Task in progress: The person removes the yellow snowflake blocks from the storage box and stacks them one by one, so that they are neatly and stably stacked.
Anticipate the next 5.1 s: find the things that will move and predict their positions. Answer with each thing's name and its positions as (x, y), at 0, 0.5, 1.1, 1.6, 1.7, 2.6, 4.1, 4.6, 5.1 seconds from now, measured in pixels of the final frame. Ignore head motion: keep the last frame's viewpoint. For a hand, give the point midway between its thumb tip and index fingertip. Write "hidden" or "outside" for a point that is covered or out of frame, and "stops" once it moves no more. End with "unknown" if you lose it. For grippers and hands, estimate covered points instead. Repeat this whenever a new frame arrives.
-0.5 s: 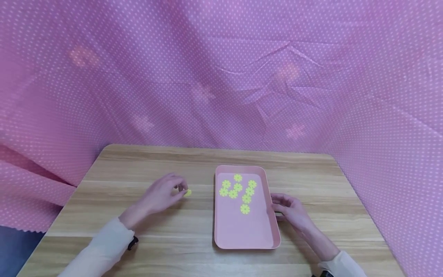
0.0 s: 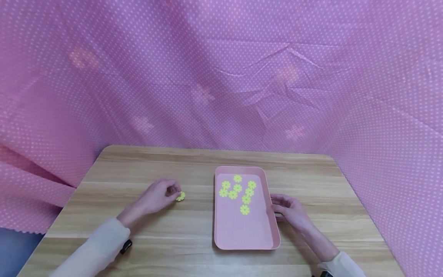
left hand: (178, 194) (177, 196) (176, 195) (190, 187) (195, 187) (234, 205) (242, 212) stops

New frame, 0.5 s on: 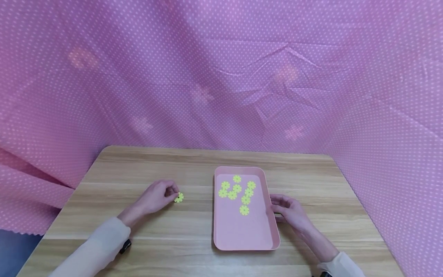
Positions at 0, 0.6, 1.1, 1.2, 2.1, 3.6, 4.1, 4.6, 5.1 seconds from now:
yellow snowflake block: (244, 210) (244, 210) (244, 210) (244, 210) (244, 210) (244, 212) (243, 212) (240, 212) (235, 213)
left hand: (175, 195) (175, 193) (188, 186) (193, 186) (232, 204) (240, 211) (240, 212) (238, 211) (231, 210)

